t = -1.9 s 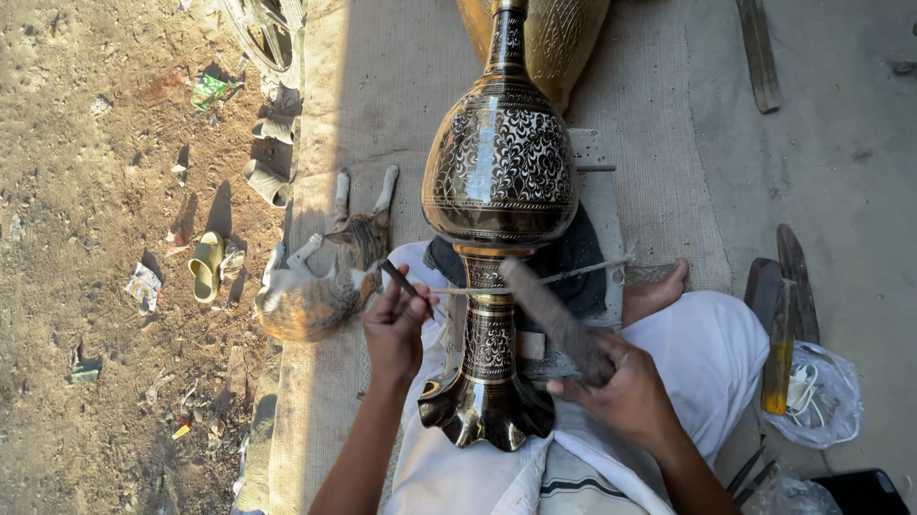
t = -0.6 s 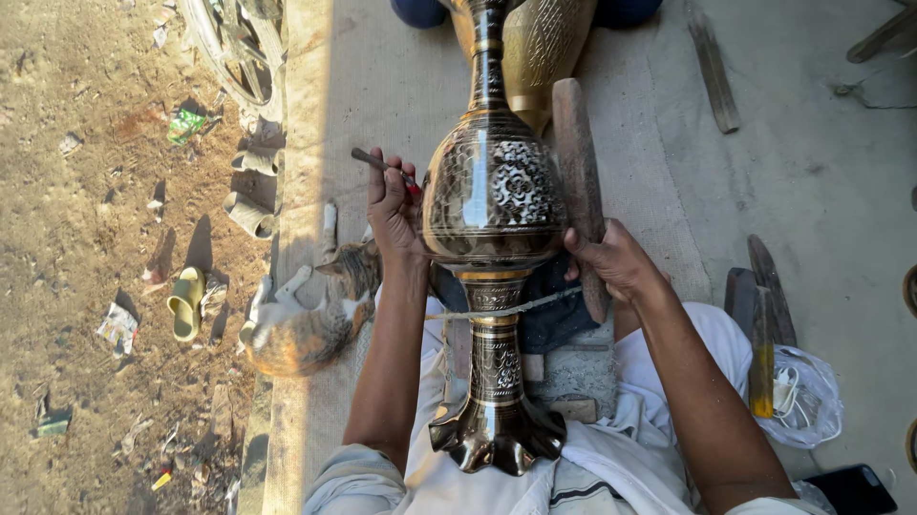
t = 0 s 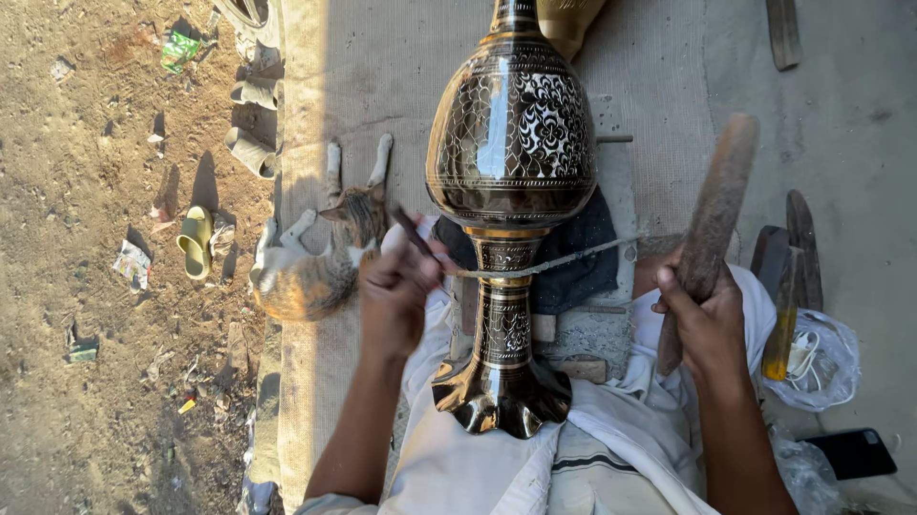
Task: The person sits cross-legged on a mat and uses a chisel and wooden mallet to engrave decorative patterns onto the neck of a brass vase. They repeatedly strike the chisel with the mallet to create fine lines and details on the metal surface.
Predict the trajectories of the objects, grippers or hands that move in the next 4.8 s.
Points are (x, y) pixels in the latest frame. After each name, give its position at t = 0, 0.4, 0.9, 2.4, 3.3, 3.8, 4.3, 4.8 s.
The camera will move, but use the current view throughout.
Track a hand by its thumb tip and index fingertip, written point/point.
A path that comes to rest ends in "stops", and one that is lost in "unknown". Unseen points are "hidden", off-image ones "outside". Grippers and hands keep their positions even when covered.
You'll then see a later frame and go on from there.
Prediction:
wooden mallet stick: (708, 240) (724, 219) (606, 254) (618, 234) (567, 278) (573, 270) (588, 258) (545, 276)
small metal chisel: (418, 240) (522, 292) (518, 306) (518, 308) (509, 316) (519, 307) (520, 308) hidden
left hand: (434, 258)/(418, 213) (508, 317)/(522, 277) (499, 326)/(519, 295) (492, 333)/(517, 296) (498, 331)/(512, 295) (490, 330)/(512, 300) (488, 331)/(511, 303) (489, 334)/(510, 312)
right hand: (662, 266)/(672, 257) (643, 295)/(679, 253) (666, 283)/(667, 242) (641, 287)/(627, 246) (643, 284)/(622, 256) (625, 289)/(603, 257) (610, 285)/(588, 262) (599, 282)/(582, 259)

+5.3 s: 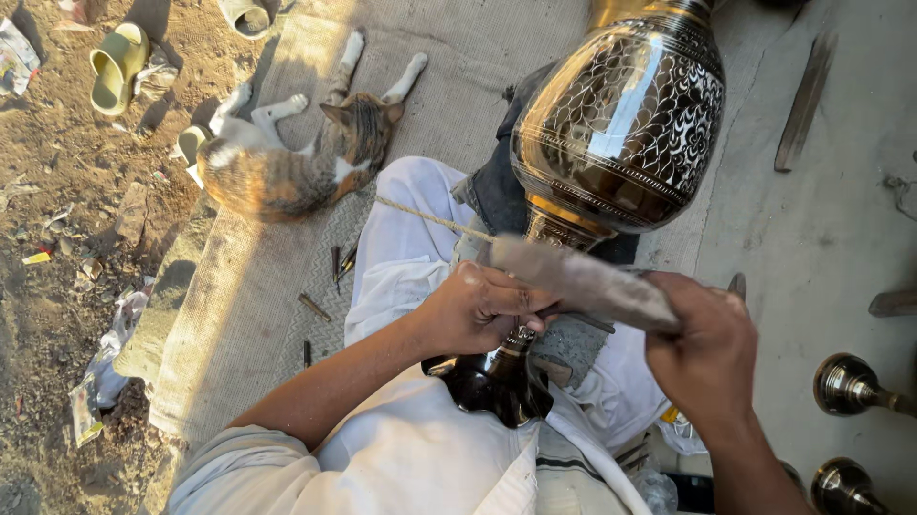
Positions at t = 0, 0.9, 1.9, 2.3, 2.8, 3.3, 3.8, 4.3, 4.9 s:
wooden mallet stick: (587, 285) (614, 302) (631, 292) (606, 289) (590, 282) (614, 258) (660, 274) (853, 256) (596, 284)
left hand: (518, 320)/(571, 294) (515, 313)/(564, 294) (527, 315)/(585, 290) (531, 312)/(581, 294) (529, 311)/(576, 291) (534, 310)/(590, 288) (523, 313)/(575, 294) (534, 310)/(579, 289) (544, 314)/(579, 285)
right hand: (645, 304)/(656, 277) (660, 336)/(666, 304) (688, 348)/(685, 313) (656, 306)/(671, 286) (658, 304)/(671, 280) (688, 318)/(687, 273) (696, 318)/(696, 283) (688, 297)/(710, 271) (672, 301)/(683, 273)

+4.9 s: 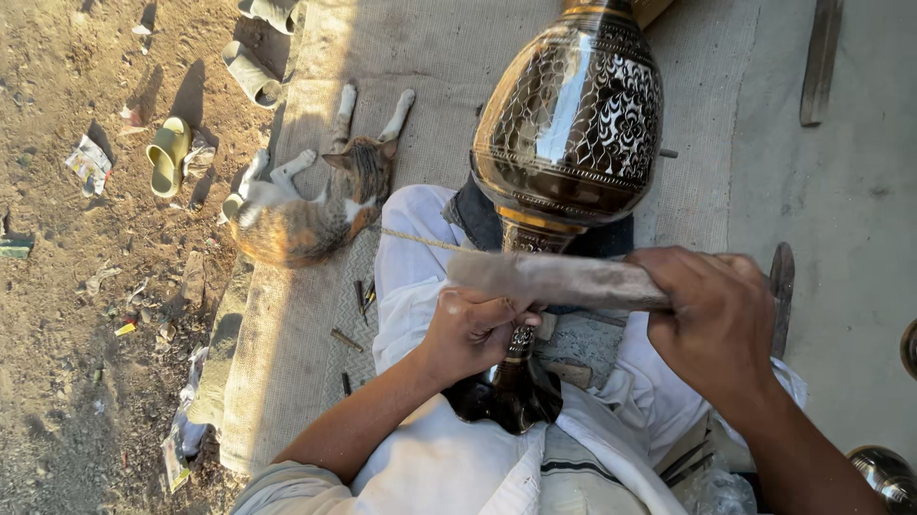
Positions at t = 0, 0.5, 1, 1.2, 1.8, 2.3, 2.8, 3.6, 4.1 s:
wooden mallet stick: (566, 280) (565, 279) (564, 280) (748, 203) (601, 277) (781, 229) (676, 238) (634, 285) (600, 265)
left hand: (527, 317)/(548, 284) (512, 317)/(546, 287) (507, 318)/(547, 283) (504, 320)/(549, 281) (513, 317)/(544, 289) (501, 314)/(544, 281) (501, 316)/(545, 280) (516, 311)/(558, 281) (538, 310)/(561, 284)
right hand: (645, 286)/(646, 257) (640, 290)/(639, 259) (642, 288)/(643, 259) (643, 279)/(640, 265) (636, 287)/(639, 255) (636, 277)/(648, 248) (666, 304)/(653, 265) (707, 349)/(696, 307) (673, 307)/(672, 264)

